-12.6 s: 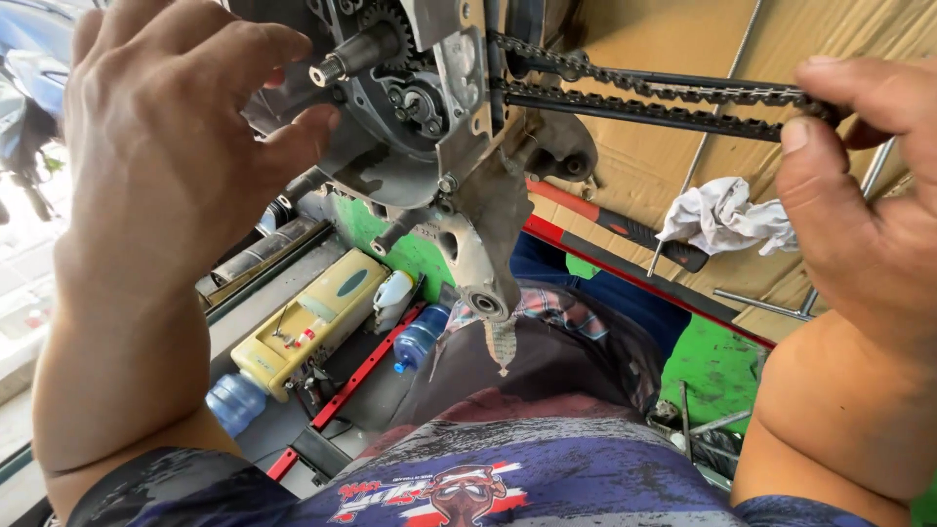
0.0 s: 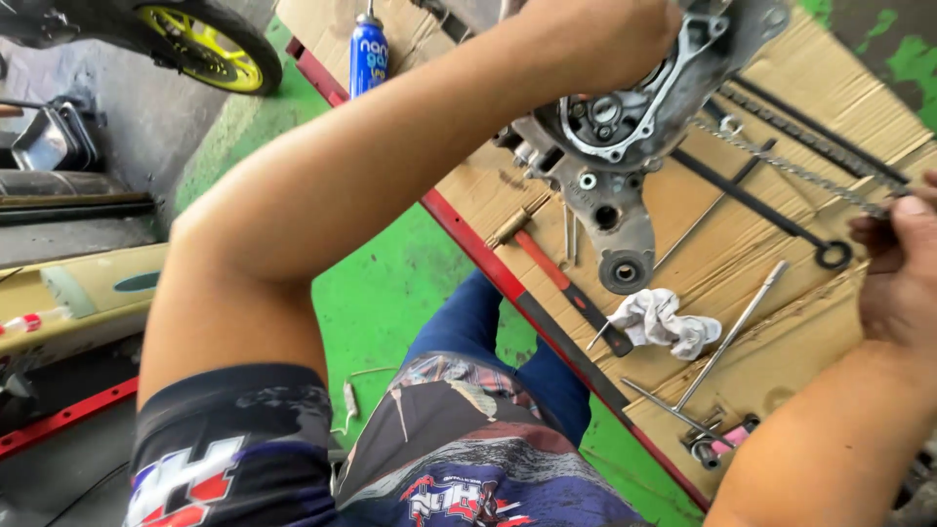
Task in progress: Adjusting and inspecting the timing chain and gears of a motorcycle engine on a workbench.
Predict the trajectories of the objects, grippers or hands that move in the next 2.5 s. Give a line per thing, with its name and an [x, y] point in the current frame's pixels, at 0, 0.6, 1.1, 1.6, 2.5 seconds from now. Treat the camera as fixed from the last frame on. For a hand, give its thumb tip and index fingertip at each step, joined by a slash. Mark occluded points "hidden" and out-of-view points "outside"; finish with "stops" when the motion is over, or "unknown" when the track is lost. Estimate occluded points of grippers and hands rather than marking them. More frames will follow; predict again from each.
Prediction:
metal timing chain: [798, 171] [778, 155] [769, 150] [760, 150] [758, 155]
left hand: [619, 26]/[598, 57] [666, 9]/[644, 30] [662, 10]/[635, 45] [665, 11]/[639, 27] [657, 15]/[643, 21]
right hand: [910, 206]/[917, 194] [867, 197]/[898, 177] [846, 184]/[851, 157] [810, 184]/[804, 160] [837, 180]/[816, 158]

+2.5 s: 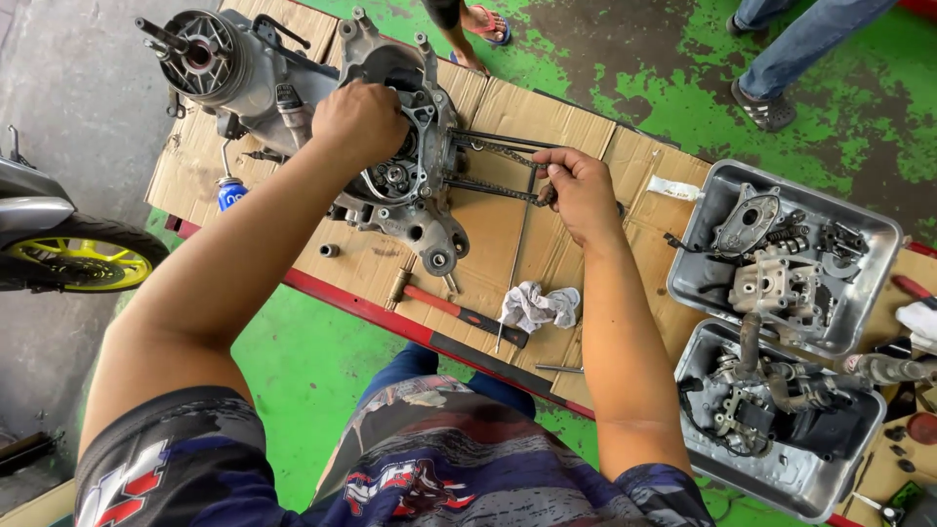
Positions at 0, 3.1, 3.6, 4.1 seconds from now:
right hand: [554, 167]/[534, 159] [533, 171]/[516, 165] [538, 170]/[523, 154] [547, 177]/[537, 153]

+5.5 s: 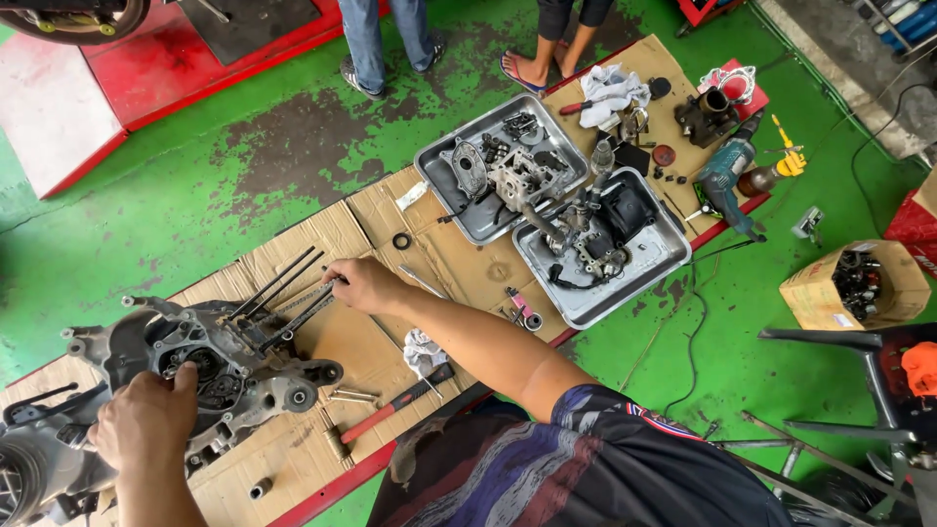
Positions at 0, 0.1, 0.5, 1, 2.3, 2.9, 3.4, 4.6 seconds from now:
left hand: [187, 362]/[167, 398] [186, 363]/[162, 394] [178, 390]/[151, 403] outside [347, 379]/[354, 371] [312, 341]/[319, 325] [279, 339]/[265, 324] [271, 335]/[270, 324]

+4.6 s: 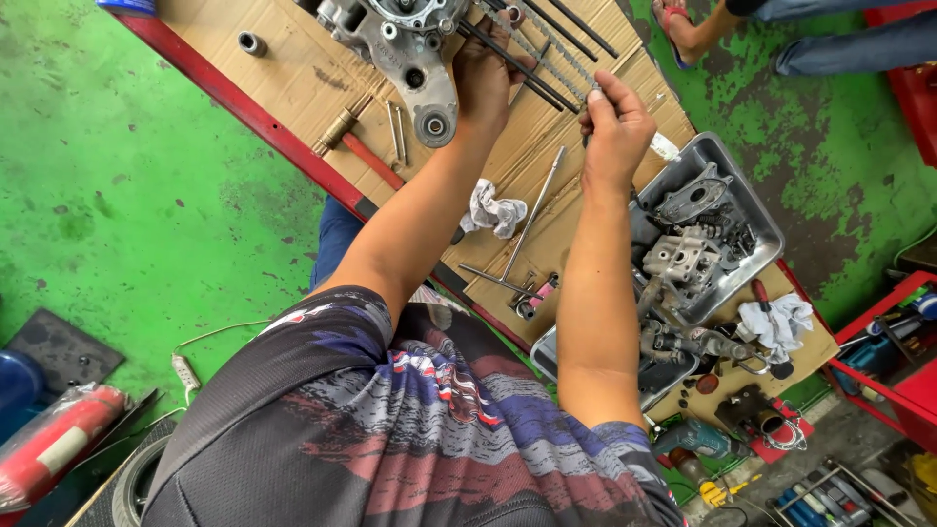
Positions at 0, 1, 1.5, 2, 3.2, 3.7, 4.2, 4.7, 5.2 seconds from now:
left hand: [501, 25]/[513, 16] [499, 16]/[502, 1] [497, 21]/outside [498, 29]/[505, 13] [510, 21]/[518, 17] [501, 28]/[509, 17] [516, 40]/[506, 46] [509, 33]/[517, 20] [507, 33]/[515, 22]
right hand: [594, 95]/[596, 74] [610, 84]/[619, 66] [601, 92]/[596, 73] [603, 95]/[615, 75] [596, 111]/[591, 94] [605, 100]/[609, 77] [603, 104]/[611, 89] [609, 96]/[619, 84] [614, 94]/[627, 83]

